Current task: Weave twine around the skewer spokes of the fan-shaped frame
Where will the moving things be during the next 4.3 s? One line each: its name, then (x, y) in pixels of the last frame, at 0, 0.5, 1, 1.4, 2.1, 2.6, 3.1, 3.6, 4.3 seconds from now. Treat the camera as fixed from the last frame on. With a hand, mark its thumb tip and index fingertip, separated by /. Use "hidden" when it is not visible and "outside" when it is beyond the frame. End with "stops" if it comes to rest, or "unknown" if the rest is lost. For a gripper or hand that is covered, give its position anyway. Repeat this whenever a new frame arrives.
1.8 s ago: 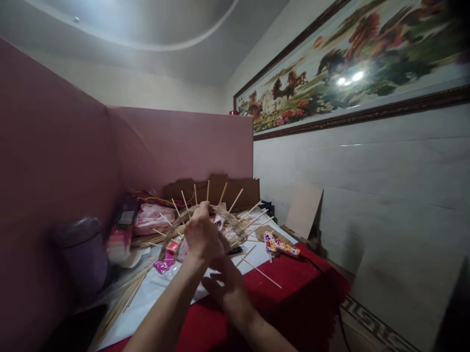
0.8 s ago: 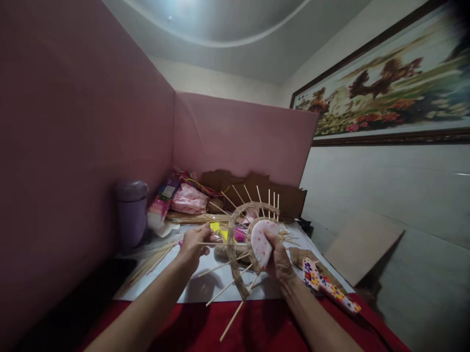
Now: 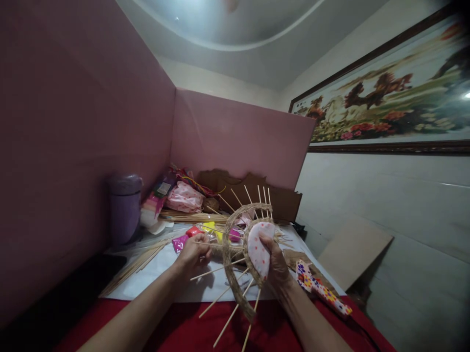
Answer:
fan-shaped twine and skewer frame: (248, 246) (248, 252) (244, 259) (242, 259) (242, 264) stops
left hand: (215, 249)/(208, 245) (209, 232)/(215, 240) (217, 260)/(214, 263) (221, 254)/(215, 263) (219, 251)/(214, 260) (219, 249)/(208, 265) (213, 238)/(207, 253) (210, 238)/(211, 239) (216, 240)/(223, 240)
right hand: (260, 234)/(255, 236) (258, 238)/(257, 240) (253, 242)/(254, 243) (252, 243)/(254, 246) (249, 247)/(251, 249) (249, 248)/(252, 252) stops

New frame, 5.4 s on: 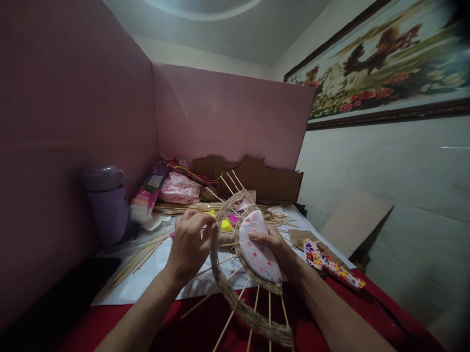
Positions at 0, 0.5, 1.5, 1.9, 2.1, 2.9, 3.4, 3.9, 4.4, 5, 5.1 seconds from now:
left hand: (212, 225)/(216, 225) (205, 227)/(218, 225) (197, 214)/(199, 210) (186, 207)/(177, 210) (187, 210)/(182, 214) (213, 221)/(214, 226) (216, 225)/(218, 233) (217, 227)/(214, 231) (214, 229)/(212, 233) (210, 216)/(213, 233) (204, 212)/(210, 229)
right hand: (251, 234)/(252, 237) (251, 235)/(253, 237) (253, 231)/(254, 234) (259, 228)/(256, 233) (259, 229)/(256, 232) (255, 237)/(255, 237) (253, 240)/(254, 241) (252, 243)/(250, 244) (252, 243)/(247, 247) (254, 242)/(251, 242) (256, 240)/(251, 240)

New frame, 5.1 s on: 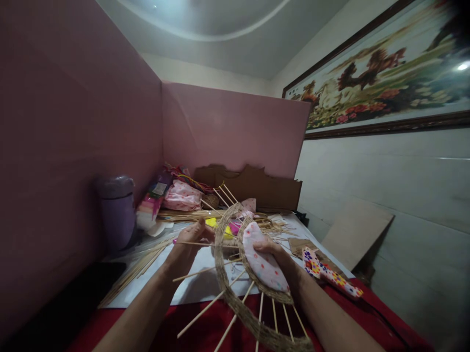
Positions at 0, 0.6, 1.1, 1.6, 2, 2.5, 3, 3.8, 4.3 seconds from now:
fan-shaped twine and skewer frame: (248, 261) (255, 239) (252, 239) (251, 239) (250, 240) (252, 239) (252, 239) (257, 234) (254, 235)
left hand: (207, 218)/(212, 235) (229, 253)/(234, 249) (233, 253)/(234, 257) (232, 249)/(233, 252) (231, 249)/(229, 250) (232, 255)/(229, 263) (235, 256)/(230, 264) (238, 259)/(235, 273) (241, 257)/(233, 272)
right hand: (255, 246)/(251, 246) (266, 224)/(260, 224) (264, 224)/(260, 226) (263, 225)/(261, 227) (263, 226)/(261, 227) (265, 225)/(263, 226) (265, 225)/(262, 225) (272, 221)/(270, 222) (268, 223)/(266, 223)

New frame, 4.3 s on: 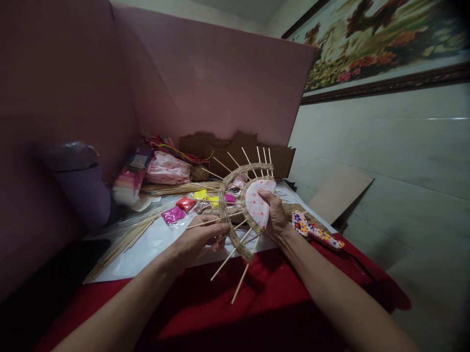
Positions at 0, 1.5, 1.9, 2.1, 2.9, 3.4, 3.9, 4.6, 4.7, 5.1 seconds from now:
fan-shaped twine and skewer frame: (245, 203) (243, 203) (246, 204) (251, 198) (252, 190) (251, 191) (250, 191) (245, 200) (246, 200) (249, 202)
left hand: (231, 226)/(223, 240) (231, 226)/(224, 240) (228, 227)/(226, 233) (227, 228)/(226, 229) (232, 223)/(228, 229) (232, 224)/(225, 231) (230, 225)/(226, 228) (229, 222)/(231, 230) (230, 222)/(232, 231) (216, 210)/(209, 217)

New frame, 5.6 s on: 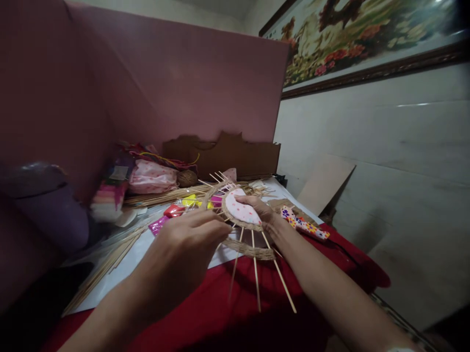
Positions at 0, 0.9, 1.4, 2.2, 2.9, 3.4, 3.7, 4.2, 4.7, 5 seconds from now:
fan-shaped twine and skewer frame: (234, 217) (228, 226) (228, 223) (228, 222) (225, 222) (226, 223) stops
floral hot glue gun: (302, 225) (302, 225) (302, 225) (302, 225) (298, 219) (301, 217) (324, 198) (335, 242) (277, 262) (278, 283)
left hand: (226, 238)/(238, 242) (232, 251)/(239, 262) (233, 252)/(236, 261) (231, 249)/(232, 261) (230, 246)/(229, 255) (228, 248)/(229, 259) (228, 249)/(229, 260) (231, 246)/(231, 256) (234, 246)/(234, 256) (233, 249)/(233, 258)
right hand: (237, 195)/(237, 195) (228, 203)/(231, 205) (228, 203)/(232, 206) (229, 204)/(230, 207) (304, 229)/(300, 220) (306, 222)/(309, 222) (329, 210)/(319, 217) (340, 286)/(342, 304) (283, 272)/(283, 268) (291, 278)/(277, 268)

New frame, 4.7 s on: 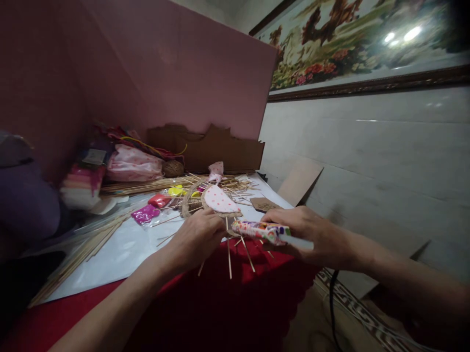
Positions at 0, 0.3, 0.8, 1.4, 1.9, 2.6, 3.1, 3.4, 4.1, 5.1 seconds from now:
floral hot glue gun: (264, 233) (262, 253) (259, 258) (258, 263) (259, 265) (262, 266) (261, 265) (272, 255) hidden (244, 212)
left hand: (223, 228)/(223, 237) (223, 231)/(222, 239) (225, 234)/(227, 241) (228, 235)/(227, 244) (230, 236)/(229, 245) (228, 237)/(226, 246) (228, 237)/(228, 245) (227, 235)/(226, 245) (222, 229)/(224, 236) (224, 228)/(227, 236)
right hand: (269, 241)/(268, 240) (273, 249)/(262, 243) (267, 248)/(265, 248) (266, 252)/(270, 257) (266, 250)/(273, 259) (271, 248)/(277, 259) (270, 249)/(275, 259) (279, 246)/(279, 254) unknown

